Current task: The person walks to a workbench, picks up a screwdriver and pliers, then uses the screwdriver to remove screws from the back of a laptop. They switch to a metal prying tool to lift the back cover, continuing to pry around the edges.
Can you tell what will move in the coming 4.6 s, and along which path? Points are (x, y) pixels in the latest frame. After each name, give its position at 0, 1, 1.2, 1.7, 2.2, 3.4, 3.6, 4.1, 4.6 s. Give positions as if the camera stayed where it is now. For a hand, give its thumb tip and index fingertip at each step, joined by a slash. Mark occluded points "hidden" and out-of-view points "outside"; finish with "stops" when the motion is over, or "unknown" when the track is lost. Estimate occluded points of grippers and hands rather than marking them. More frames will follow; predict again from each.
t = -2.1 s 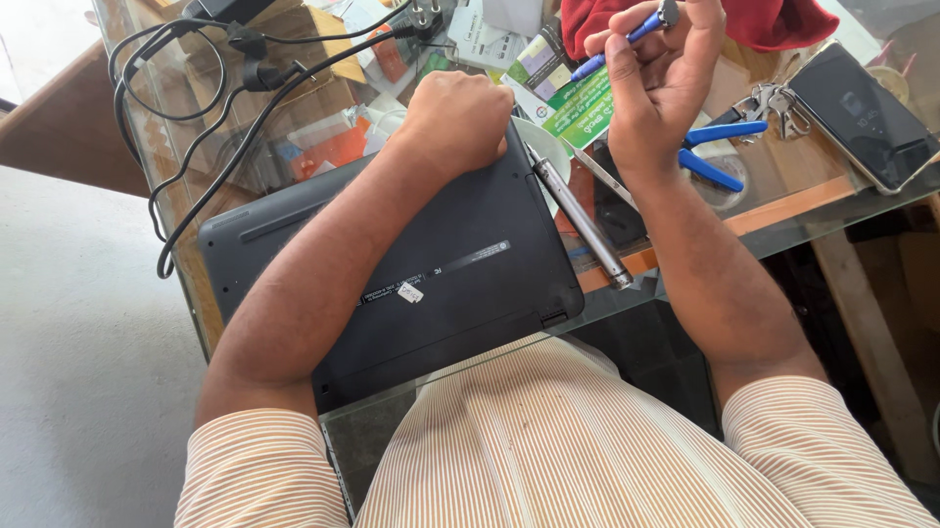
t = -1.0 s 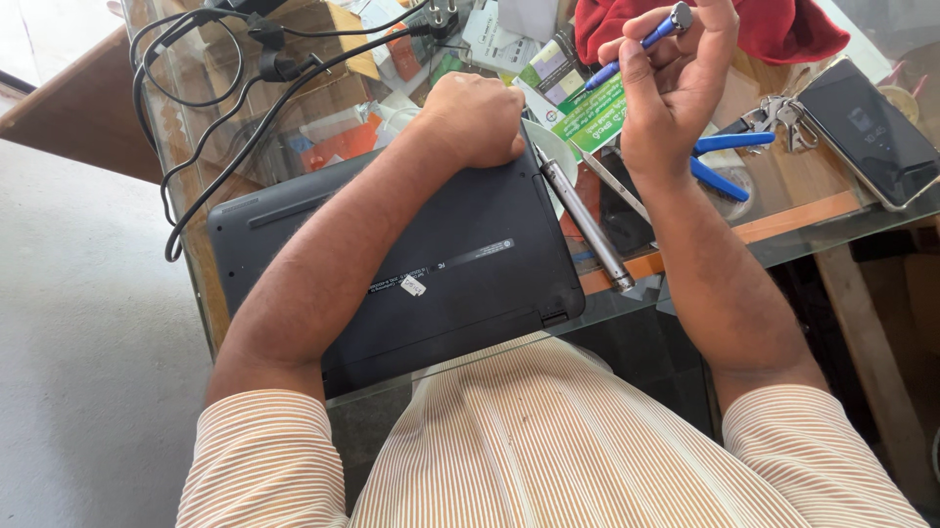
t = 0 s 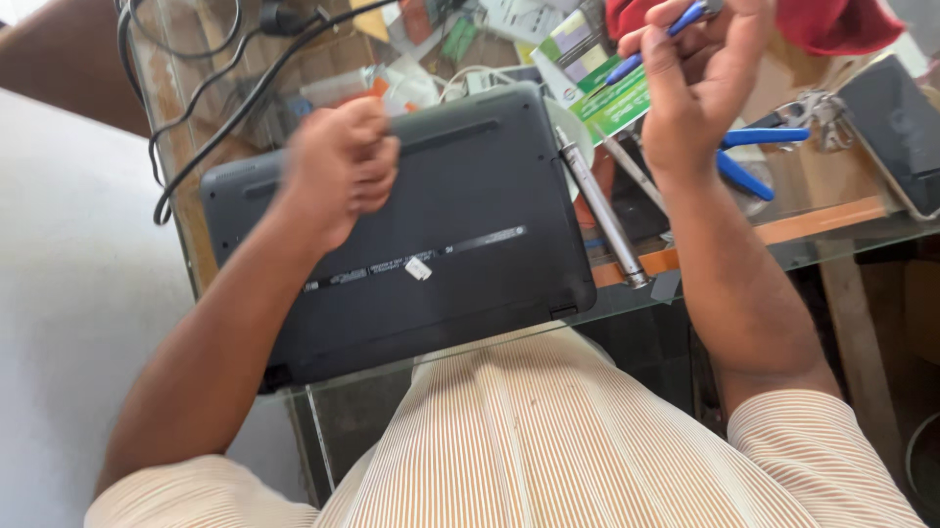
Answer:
blue precision screwdriver: (654, 45) (632, 295) (639, 303) (643, 305) hidden (618, 298) (612, 297) (615, 304) (625, 299)
left hand: (370, 143)/(365, 148) (574, 334)/(549, 293) (587, 336)/(563, 287) (590, 333)/(554, 298) (587, 329)/(553, 292) (589, 326)/(563, 282) stops
right hand: (652, 30)/outside (626, 295)/(654, 265) (628, 305)/(659, 286) (630, 307)/(672, 289) (601, 301)/(621, 281) (603, 307)/(636, 281) (603, 303)/(624, 282) (602, 312)/(624, 289) (599, 315)/(650, 284)

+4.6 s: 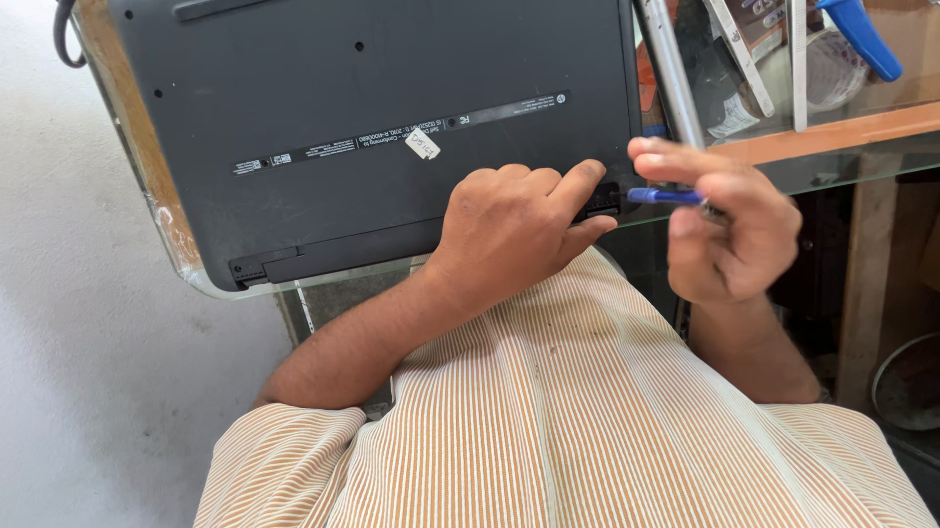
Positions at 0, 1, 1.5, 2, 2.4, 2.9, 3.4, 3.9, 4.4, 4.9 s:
blue precision screwdriver: (673, 197) (676, 184) (742, 177) (815, 179) (899, 199) (874, 147) (654, 163) (499, 184) (274, 256) outside
left hand: (610, 228)/(587, 175) (606, 229)/(584, 171) (600, 200)/(585, 195) (577, 188)/(569, 199) (587, 210)/(563, 219) (588, 283)/(535, 310) (644, 504)/(646, 497) (367, 230)/(360, 227) (308, 263)/(297, 224) (337, 49)/(330, 32)
right hand: (632, 215)/(714, 178) (663, 190)/(744, 171) (736, 183)/(872, 161) (811, 183)/outside outside (868, 148)/outside (682, 179)/(740, 137) (504, 186)/(521, 140) (292, 263)/(276, 225) outside

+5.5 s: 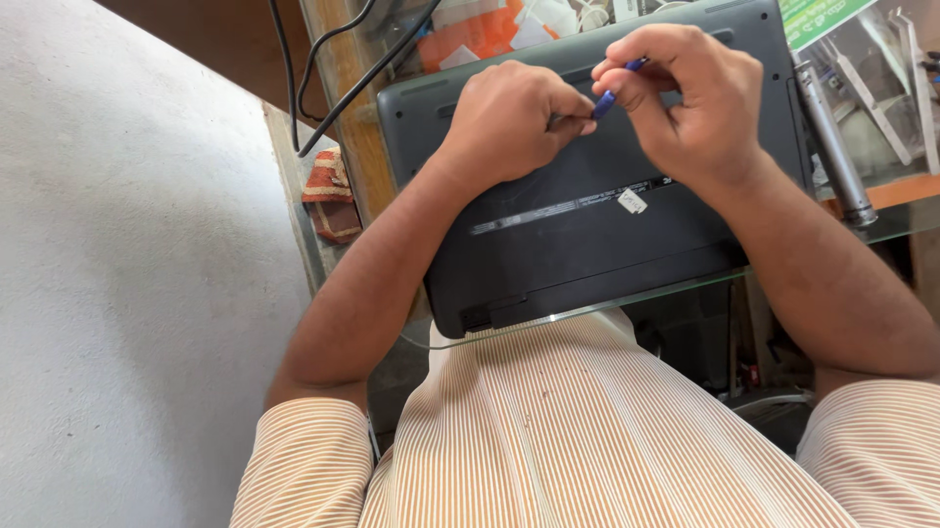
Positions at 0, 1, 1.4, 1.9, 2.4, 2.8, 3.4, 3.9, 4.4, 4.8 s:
blue precision screwdriver: (614, 91) (584, 94) hidden hidden hidden hidden (597, 66) (581, 78) stops
left hand: (590, 125)/(588, 118) (565, 133)/(557, 102) (554, 121)/(530, 97) (559, 140)/(537, 101) (555, 130)/(540, 88) (557, 130)/(542, 83) (554, 157)/(537, 113) (552, 167)/(540, 113) (557, 167)/(545, 113) (558, 164)/(546, 110)
right hand: (614, 69)/(625, 55) (552, 110)/(572, 64) (548, 103)/(543, 57) (547, 94)/(558, 50) (549, 95)/(547, 59) (552, 93)/(555, 42) (592, 76)/outside (573, 88)/(586, 9) (572, 91)/(574, 35) (577, 86)/(579, 34)

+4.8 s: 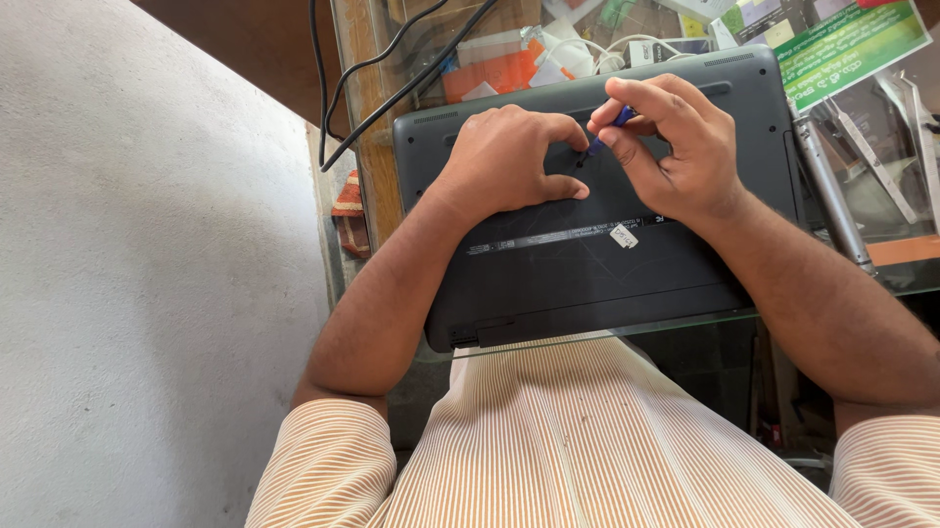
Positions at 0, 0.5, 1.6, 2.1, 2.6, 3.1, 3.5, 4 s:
blue precision screwdriver: (611, 128) (614, 138) (662, 62) (651, 67) (631, 57) (634, 46) stops
left hand: (583, 200)/(575, 148) (587, 168)/(580, 145) (547, 127)/(553, 96) (543, 128)/(542, 94) (551, 135)/(552, 103) (552, 131)/(552, 100) (556, 134)/(555, 102) (561, 134)/(560, 101)
right hand: (604, 128)/(608, 82) (586, 164)/(604, 98) (677, 47)/outside (651, 55)/(671, 9) (618, 75)/(626, 22) (612, 45)/outside (622, 27)/outside (632, 38)/outside

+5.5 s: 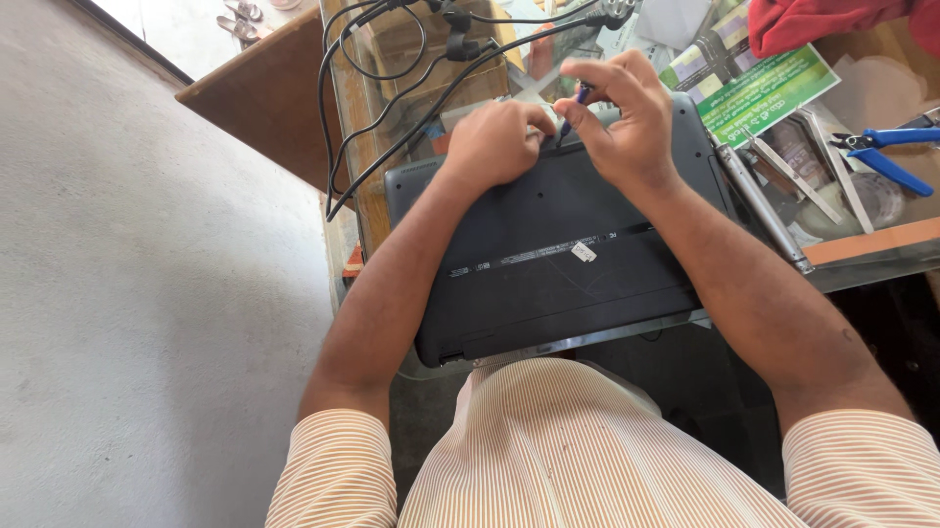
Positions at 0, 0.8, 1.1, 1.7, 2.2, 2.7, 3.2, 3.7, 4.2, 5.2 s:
blue precision screwdriver: (574, 109) (579, 103) (579, 108) (663, 67) (579, 97) (424, 146) (420, 149) (411, 158) (403, 149) (405, 143)
left hand: (542, 143)/(552, 130) (547, 147)/(555, 132) (549, 145)/(553, 136) (564, 111)/(554, 107) (328, 126)/(339, 137) (401, 181)/(418, 168) (409, 183)/(422, 170) (406, 184)/(416, 171) stops
right hand: (567, 102)/(572, 58) (568, 109)/(570, 43) (590, 105)/(579, 43) (669, 64)/(701, 8) (585, 97)/(594, 47) (422, 141)/(410, 105) (411, 160)/(405, 126) (417, 166)/(397, 136) (398, 145)/(385, 103) (415, 147)/(389, 103)

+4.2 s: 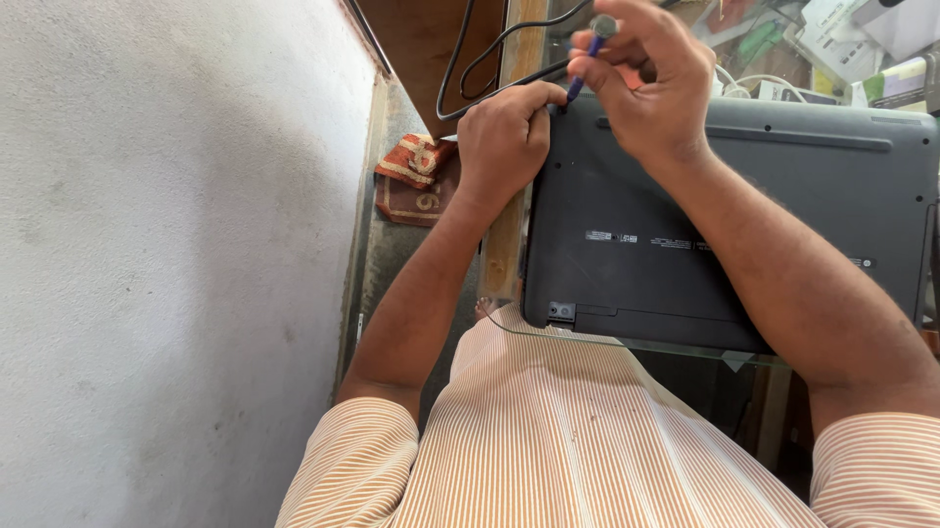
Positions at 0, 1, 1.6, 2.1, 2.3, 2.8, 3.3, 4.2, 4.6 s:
blue precision screwdriver: (586, 65) (592, 58) (611, 51) (589, 117) (585, 122) (577, 126) (585, 123) (575, 125) (576, 124)
right hand: (579, 57)/outside (595, 66)/outside (610, 48)/outside (577, 111)/(587, 59) (566, 129)/(581, 86) (570, 146)/(576, 106) (570, 141)/(580, 94) (579, 128)/(572, 85) (579, 115)/(579, 88)

